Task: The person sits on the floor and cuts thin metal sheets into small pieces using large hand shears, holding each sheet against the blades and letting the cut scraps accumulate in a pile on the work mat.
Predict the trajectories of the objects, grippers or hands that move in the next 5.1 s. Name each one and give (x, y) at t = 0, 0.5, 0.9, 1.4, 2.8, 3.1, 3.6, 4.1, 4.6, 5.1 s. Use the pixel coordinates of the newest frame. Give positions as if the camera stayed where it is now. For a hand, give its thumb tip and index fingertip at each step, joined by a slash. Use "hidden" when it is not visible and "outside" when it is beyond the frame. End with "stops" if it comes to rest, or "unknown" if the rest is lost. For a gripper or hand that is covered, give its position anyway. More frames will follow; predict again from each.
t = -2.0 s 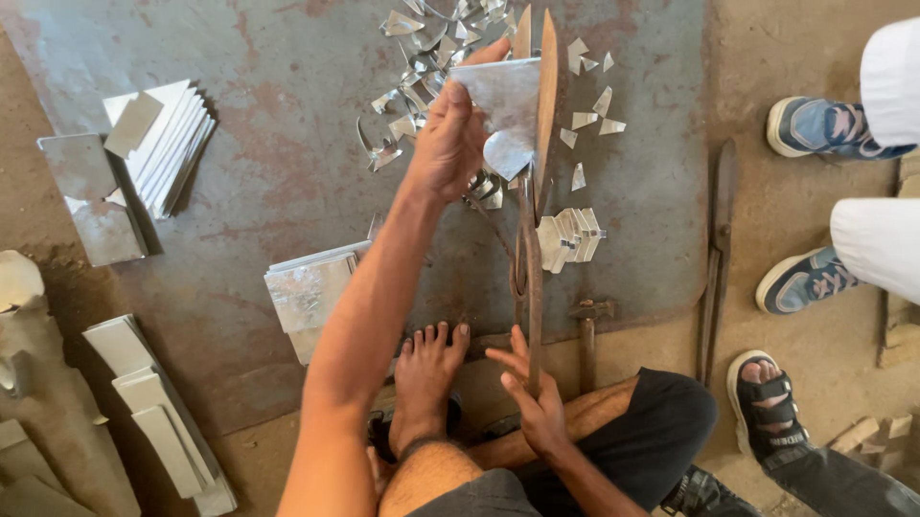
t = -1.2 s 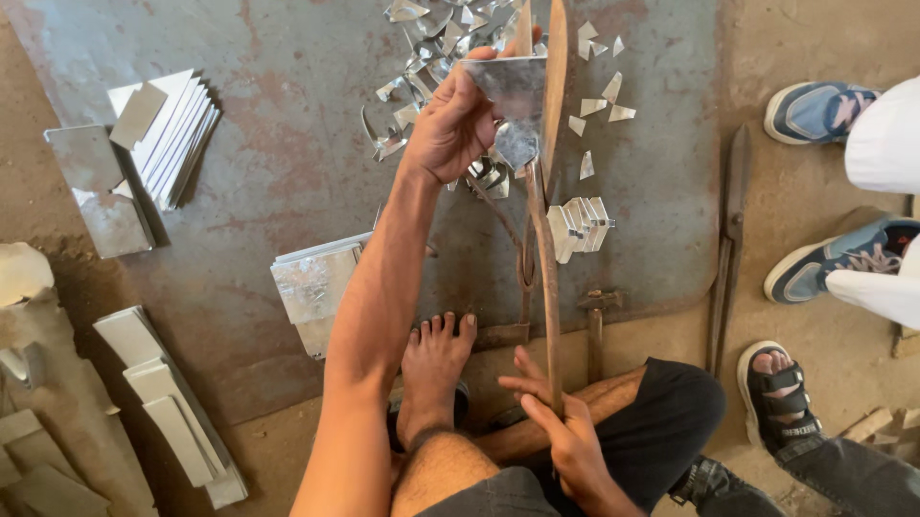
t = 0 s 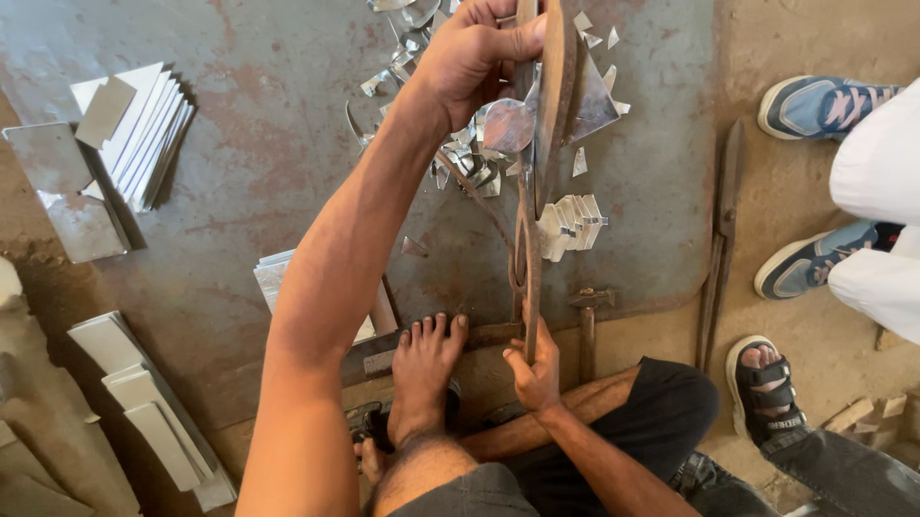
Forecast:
large rusty hand shears: (535, 175) (527, 172) (523, 186) (523, 222) (525, 184) (526, 185) (525, 184) (530, 184) (539, 191) (550, 192)
metal sheet piece with round tab: (529, 115) (520, 180) (520, 180) (520, 180) (521, 150) (515, 119) (518, 113) (525, 131) (524, 116) (528, 123)
left hand: (547, 32)/(544, 36) (552, 22)/(537, 27) (632, 140)/(562, 96) (591, 76)/(699, 21) (530, 30)/(550, 62) (484, 31)/(513, 71) (482, 31)/(509, 41) (523, 40)/(529, 64) (466, 78)/(504, 107) (456, 89)/(496, 119)
right hand: (511, 352)/(524, 302) (512, 349)/(526, 302) (509, 355)/(522, 312) (508, 356)/(517, 321) (513, 344)/(509, 320) (521, 371)/(509, 345) (513, 336)/(523, 299) (526, 359)/(519, 322) (512, 347)/(524, 310) (499, 327)/(524, 290)

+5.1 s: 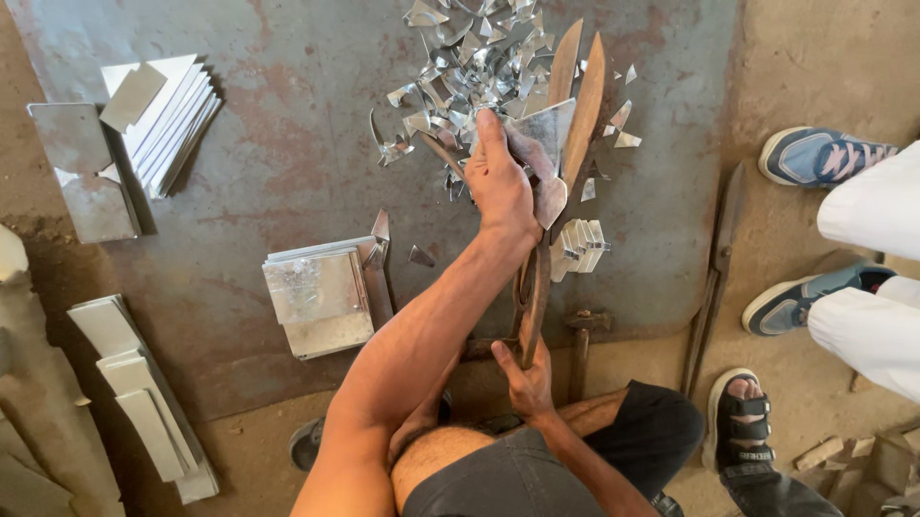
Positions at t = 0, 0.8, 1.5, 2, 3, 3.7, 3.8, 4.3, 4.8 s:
large rusty hand shears: (556, 215) (535, 199) (516, 178) (531, 186) (496, 193) (543, 193) (544, 197) (546, 215) (562, 239)
metal sheet piece with round tab: (545, 151) (525, 161) (496, 145) (451, 251) (639, 238) stops
square shiny metal sheet: (308, 287) (308, 287) (308, 287) (308, 287) (308, 287) (308, 287) (308, 287) (323, 289) (401, 278)
left hand: (483, 115)/(519, 147) (478, 157)/(504, 183) (461, 159)/(491, 166) (417, 268)/(440, 287) (393, 373)/(395, 361) (337, 305)/(247, 278) (335, 308)/(243, 275) (300, 322)/(267, 261) (365, 304)/(369, 295)
right hand: (497, 344)/(524, 309) (509, 349)/(526, 311) (498, 353)/(511, 319) (517, 347)/(546, 319) (735, 249)/(748, 245) (525, 241)/(533, 235) (523, 243)/(531, 235) (519, 246)/(528, 236) (468, 328)/(462, 309)

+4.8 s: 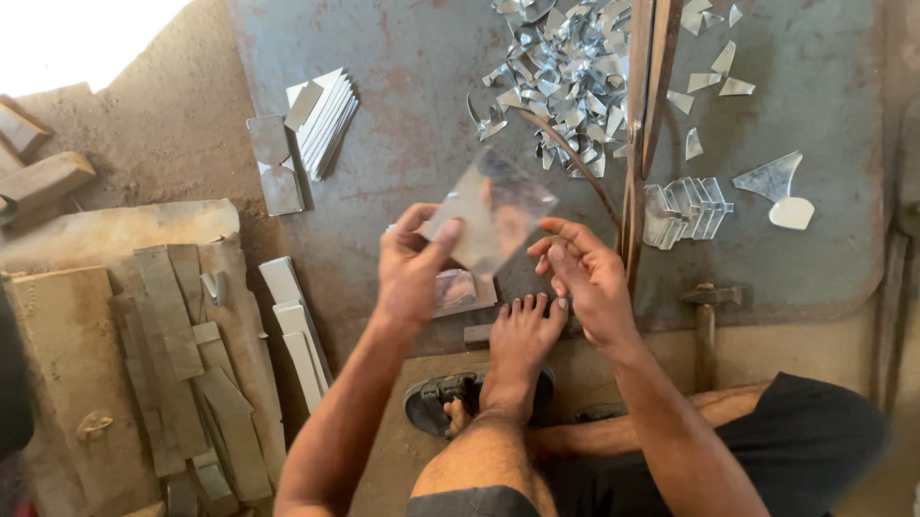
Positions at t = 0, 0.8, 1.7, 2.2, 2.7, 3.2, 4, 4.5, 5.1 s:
square shiny metal sheet: (489, 213) (556, 208) (550, 218) (552, 226) (546, 223) (551, 224) (536, 33) outside outside
left hand: (453, 226)/(458, 222) (524, 241)/(521, 208) (522, 248)/(520, 219) (523, 260)/(519, 230) (521, 255)/(518, 226) (526, 260)/(522, 227) (514, 90)/(498, 50) (578, 10)/outside (612, 34)/outside
right hand: (554, 255)/(548, 238) (595, 228)/(584, 219) (588, 235)/(578, 224) (588, 243)/(578, 237) (584, 239)/(572, 234) (591, 240)/(579, 238) (607, 270)/(626, 241) (609, 298)/(652, 253) (609, 300)/(646, 257)

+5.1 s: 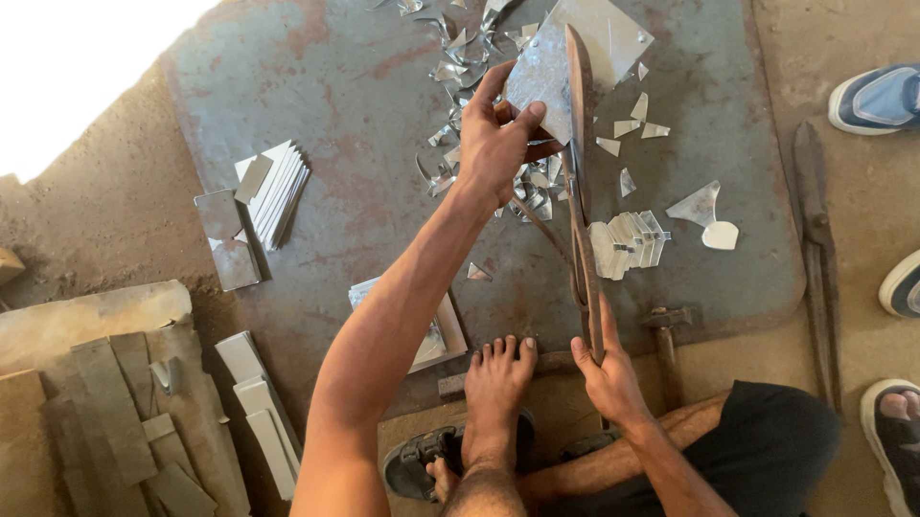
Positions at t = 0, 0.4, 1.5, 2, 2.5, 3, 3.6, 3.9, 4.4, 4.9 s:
square shiny metal sheet: (575, 65) (576, 62) (574, 86) (569, 97) (557, 114) (552, 119) (551, 121) (549, 114) (561, 146) (563, 146)
left hand: (540, 105)/(520, 59) (541, 106)/(527, 60) (542, 105)/(543, 112) (538, 123)/(540, 130) (540, 141)/(540, 149) (543, 145)/(541, 155) (539, 152)/(544, 160) (521, 59)/(537, 82) (558, 83)/(556, 120) (567, 70)/(578, 99)
right hand: (574, 340)/(601, 294) (571, 339)/(586, 297) (576, 339)/(585, 302) (580, 342)/(580, 309) (574, 341)/(583, 305) (574, 346)/(580, 303) (577, 337)/(579, 310) (578, 338)/(582, 308) (586, 370)/(577, 360) (572, 344)/(597, 303)

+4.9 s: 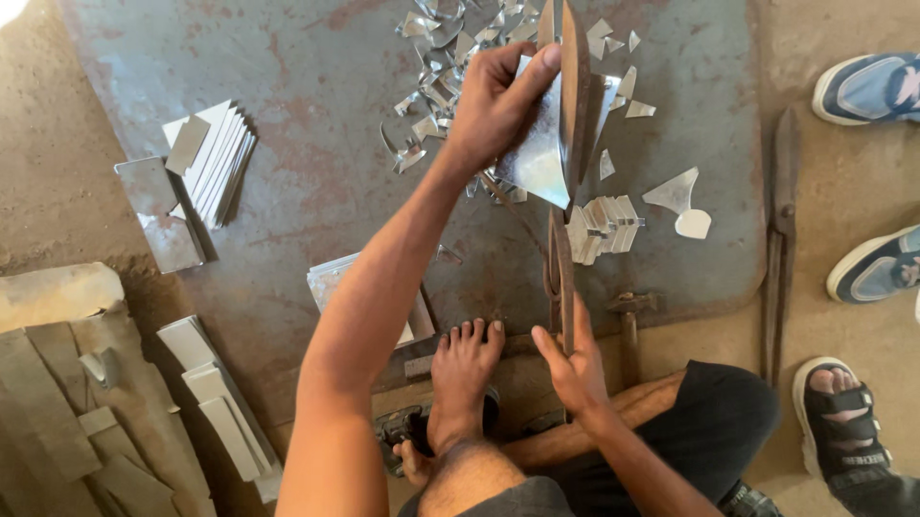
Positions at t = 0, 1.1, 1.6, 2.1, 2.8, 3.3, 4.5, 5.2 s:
large rusty hand shears: (565, 198) (562, 214) (565, 214) (564, 211) (563, 214) (565, 222) (560, 217) (560, 214)
square shiny metal sheet: (543, 138) (548, 127) (549, 129) (552, 136) (531, 130) (542, 164) (526, 150) (524, 166)
left hand: (555, 53)/(563, 83) (495, 106)/(536, 115) (489, 113)/(534, 115) (493, 118)/(539, 129) (533, 144)/(533, 83) (538, 178)/(536, 150) (530, 158)/(530, 109) (532, 182)/(520, 147)
right hand: (540, 337)/(566, 293) (537, 345)/(558, 303) (537, 349)/(563, 305) (551, 348)/(554, 302) (549, 416)/(548, 380) (591, 421)/(562, 381) (558, 420)/(543, 387) (546, 387)/(533, 373)

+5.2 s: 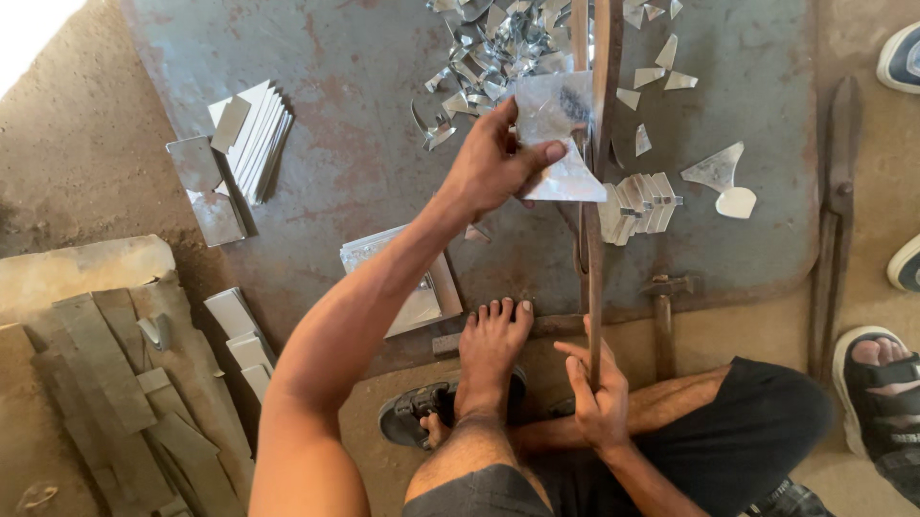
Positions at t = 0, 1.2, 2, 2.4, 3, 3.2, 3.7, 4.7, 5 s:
large rusty hand shears: (592, 187) (588, 175) (591, 152) (604, 157) (604, 157) (600, 165) stops
square shiny metal sheet: (555, 135) (543, 129) (537, 129) (562, 295) (535, 173) (503, 6) (558, 63) (554, 68) (556, 92)
left hand: (563, 150)/(551, 115) (547, 135)/(544, 107) (533, 139)/(544, 84) (561, 301)/(554, 272) (529, 193)/(518, 156) (505, 33)/(485, 33) (567, 87)/(558, 98) (569, 95)/(560, 118) (570, 116)/(563, 126)
right hand: (574, 364)/(561, 350) (564, 351)/(580, 314) (567, 297)/(579, 282) (608, 284)/(606, 257) (598, 267)/(626, 231) (563, 354)/(602, 309) (588, 375)/(571, 371) (583, 329)/(597, 298) (580, 369)/(593, 326)

